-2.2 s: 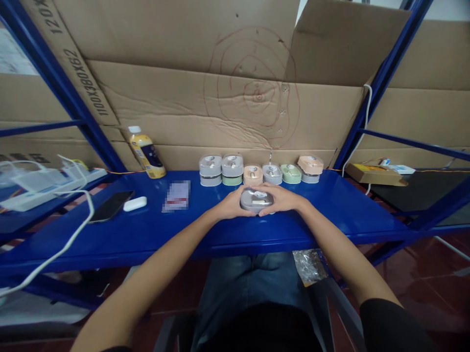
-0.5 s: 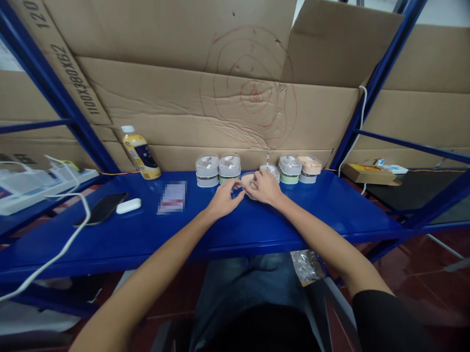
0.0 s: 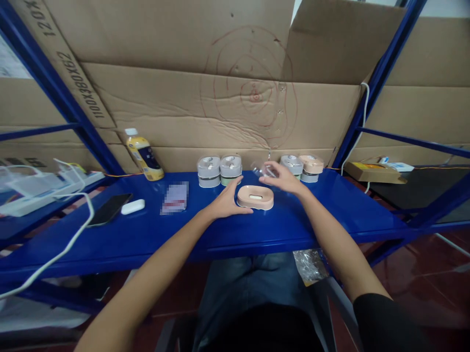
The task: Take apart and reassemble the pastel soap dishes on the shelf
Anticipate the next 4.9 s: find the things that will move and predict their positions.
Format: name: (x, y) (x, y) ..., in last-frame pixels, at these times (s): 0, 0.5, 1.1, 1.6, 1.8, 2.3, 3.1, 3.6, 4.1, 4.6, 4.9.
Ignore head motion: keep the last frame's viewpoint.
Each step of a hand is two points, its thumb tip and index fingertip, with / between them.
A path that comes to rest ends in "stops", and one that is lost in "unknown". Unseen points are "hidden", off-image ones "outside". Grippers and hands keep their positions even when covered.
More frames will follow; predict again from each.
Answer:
peach soap dish: (256, 198) (256, 197) (247, 179) (255, 201) (254, 202) (254, 201) (254, 199) (266, 162) (268, 164) stops
gray soap dish: (231, 165) (231, 165) (231, 165) (231, 165) (231, 165) (231, 165) (231, 165) (231, 165) (230, 163) (236, 163) (258, 199)
clear soap dish lid: (265, 171) (272, 170) (277, 166) (271, 173) (260, 188) (255, 196) (255, 194) (267, 159) hidden hidden hidden
left hand: (252, 213)/(245, 177) (250, 203)/(252, 197) (241, 189)/(243, 185) (252, 214)/(252, 201) (252, 216)/(249, 186) (254, 216)/(248, 182) (252, 213)/(246, 182) (242, 188)/(236, 178) (242, 181)/(241, 168) (245, 175)/(245, 160) (256, 213)/(262, 188)
right hand: (259, 180)/(261, 166) (268, 173)/(274, 166) (273, 168)/(278, 163) (265, 181)/(266, 168) (260, 203)/(252, 181) (251, 214)/(245, 187) (264, 212)/(252, 185) (262, 166)/(277, 158) (257, 164)/(276, 157) (276, 155)/(279, 156) (259, 193)/(256, 175)

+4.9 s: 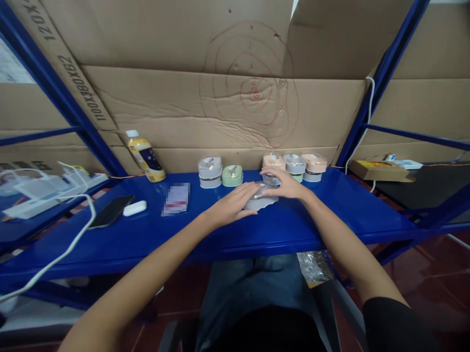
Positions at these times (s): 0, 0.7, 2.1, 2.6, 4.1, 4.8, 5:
gray soap dish: (260, 199) (252, 200) (253, 199) (255, 201) (253, 173) stops
green soap dish: (232, 175) (232, 175) (232, 175) (232, 175) (229, 175) (254, 206) (255, 204)
clear soap dish lid: (269, 181) (266, 178) (254, 194) (256, 197) hidden hidden hidden
clear soap dish lid: hidden hidden hidden hidden hidden (254, 200) (258, 191)
left hand: (258, 214)/(264, 188) (250, 212)/(253, 194) (254, 213)/(244, 176) (254, 217)/(251, 189) (256, 184)/(249, 166) (255, 222)/(253, 194) (253, 216)/(246, 184)
right hand: (261, 193)/(259, 175) (265, 187)/(266, 173) (250, 210)/(249, 186) (259, 212)/(248, 191) (272, 169)/(273, 176) (255, 220)/(242, 193) (259, 204)/(253, 186)

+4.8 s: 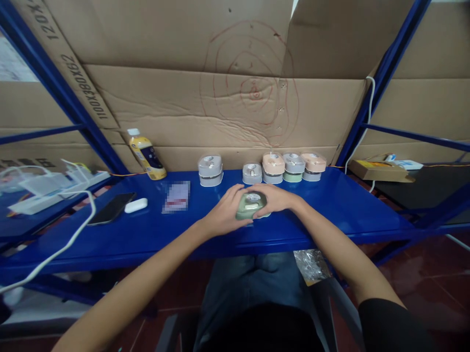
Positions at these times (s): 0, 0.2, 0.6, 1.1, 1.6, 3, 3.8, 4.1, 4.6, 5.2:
green soap dish: (250, 204) (252, 203) (248, 190) (250, 199) (251, 197) (250, 199) (251, 200) (251, 201) (236, 198) (231, 174)
clear soap dish lid: (253, 199) (256, 190) (269, 177) (272, 169) (253, 193) (251, 195) (252, 196) (252, 197) (237, 192) hidden
left hand: (254, 221)/(252, 193) (251, 215)/(245, 183) (243, 197)/(246, 194) (245, 206)/(247, 199) (254, 209)/(238, 178) (254, 214)/(247, 192) (253, 218)/(246, 192) (254, 218)/(247, 193) (233, 212)/(229, 198) (234, 182)/(234, 168)
right hand: (254, 219)/(242, 192) (257, 203)/(252, 185) (263, 184)/(265, 172) (264, 177)/(267, 165) (255, 209)/(247, 185) (255, 212)/(241, 190) (255, 214)/(241, 192) (254, 215)/(241, 192) (252, 199)/(247, 183) (254, 193)/(252, 184)

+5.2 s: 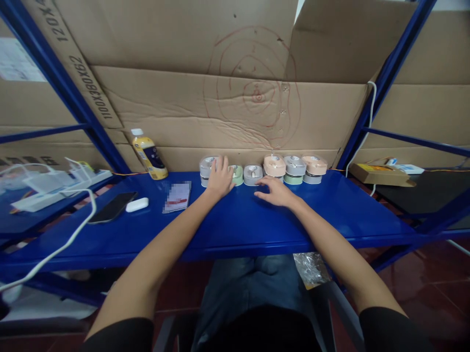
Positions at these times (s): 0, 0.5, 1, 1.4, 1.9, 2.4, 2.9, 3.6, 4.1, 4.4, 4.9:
gray soap dish: (209, 165) (212, 164) (254, 200) (254, 202) (250, 192) (244, 182) (253, 201) (253, 200) (242, 164) (252, 164) (254, 165)
clear soap dish lid: hidden hidden (255, 195) (257, 189) (271, 173) (277, 167) (262, 183) (254, 196) hidden hidden hidden
left hand: (235, 182)/(236, 169) (221, 167)/(207, 158) (252, 213)/(254, 187) (249, 214)/(250, 181) (250, 202)/(252, 195) (239, 188)/(239, 183) (254, 216)/(253, 184) (258, 216)/(254, 185) (249, 170)/(230, 161) (258, 167)/(241, 159) (252, 164)/(245, 162)
right hand: (255, 194)/(253, 186) (255, 194)/(253, 187) (256, 212)/(248, 180) (256, 203)/(253, 180) (263, 184)/(267, 165) (269, 171)/(275, 158) (258, 195)/(258, 172) (252, 215)/(247, 186) (296, 154)/(284, 158) (295, 154)/(283, 161) (292, 156)/(280, 163)

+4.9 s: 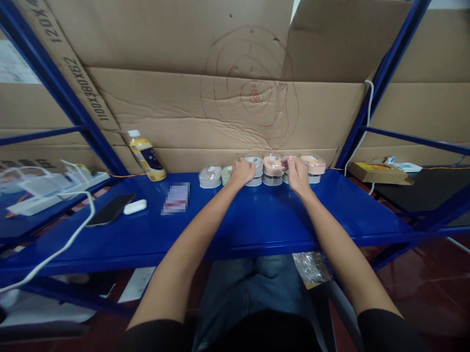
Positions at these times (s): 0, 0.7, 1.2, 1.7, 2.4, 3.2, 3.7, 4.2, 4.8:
gray soap dish: (210, 177) (211, 196) (253, 199) (250, 200) (248, 191) (252, 201) (253, 200) (247, 186) (232, 166)
clear soap dish lid: hidden hidden (254, 195) (274, 183) (276, 167) (254, 195) (254, 195) (247, 182) hidden
left hand: (251, 164)/(243, 162) (227, 207)/(221, 196) (255, 215)/(254, 186) (250, 210)/(253, 198) (246, 198)/(247, 194) (253, 217)/(251, 187) (253, 216)/(252, 188) (247, 196)/(238, 174) (237, 162)/(222, 162)
right hand: (290, 156)/(279, 163) (262, 178)/(265, 178) (254, 215)/(247, 189) (270, 194)/(267, 186) (274, 171)/(272, 165) (255, 213)/(247, 188) (257, 213)/(249, 187) (270, 175)/(267, 168) (334, 158)/(329, 161)

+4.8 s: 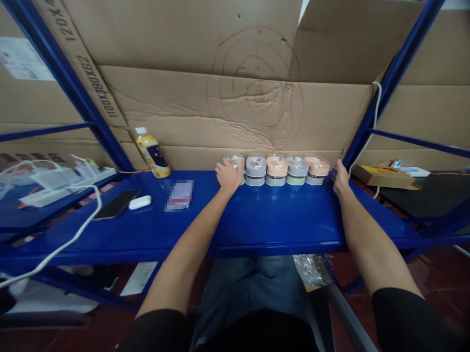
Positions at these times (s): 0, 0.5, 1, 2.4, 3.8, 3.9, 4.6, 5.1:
gray soap dish: (297, 166) (293, 166) (274, 166) stops
peach soap dish: (276, 166) (273, 166) (253, 166) (249, 165) stops
gray soap dish: (255, 181) (252, 181) (232, 180) (227, 181) stops
green soap dish: (241, 181) (233, 181) (213, 181) (206, 182) stops
gray soap dish: (256, 166) (252, 166) (231, 166) (227, 166) stops
gray soap dish: (235, 165) (232, 166) (212, 166) (205, 167) stops
peach soap dish: (317, 166) (312, 166) (293, 166) (254, 199) (242, 175) (244, 177) (256, 198) (257, 200)
gray soap dish: (275, 181) (272, 181) (253, 181) stops
green soap dish: (295, 181) (292, 180) (273, 181) (268, 180) stops
gray soap dish: (315, 180) (311, 180) (293, 180) (286, 176) stops
clear soap dish lid: hidden hidden hidden (257, 193) (285, 173) (283, 170) (276, 182) (261, 196)
left hand: (240, 162)/(225, 161) (230, 163)/(224, 162) (209, 163)/(202, 163) (251, 210)/(251, 178) (239, 179)/(239, 189) (239, 181)/(239, 189) (258, 207)/(258, 191) (260, 212)/(255, 182)
right hand: (337, 160)/(333, 162) (318, 164)/(319, 162) (295, 168)/(300, 162) (272, 209)/(262, 186) (282, 174)/(282, 169) (284, 172)/(283, 169) (270, 192)/(269, 176) (257, 212)/(251, 189)

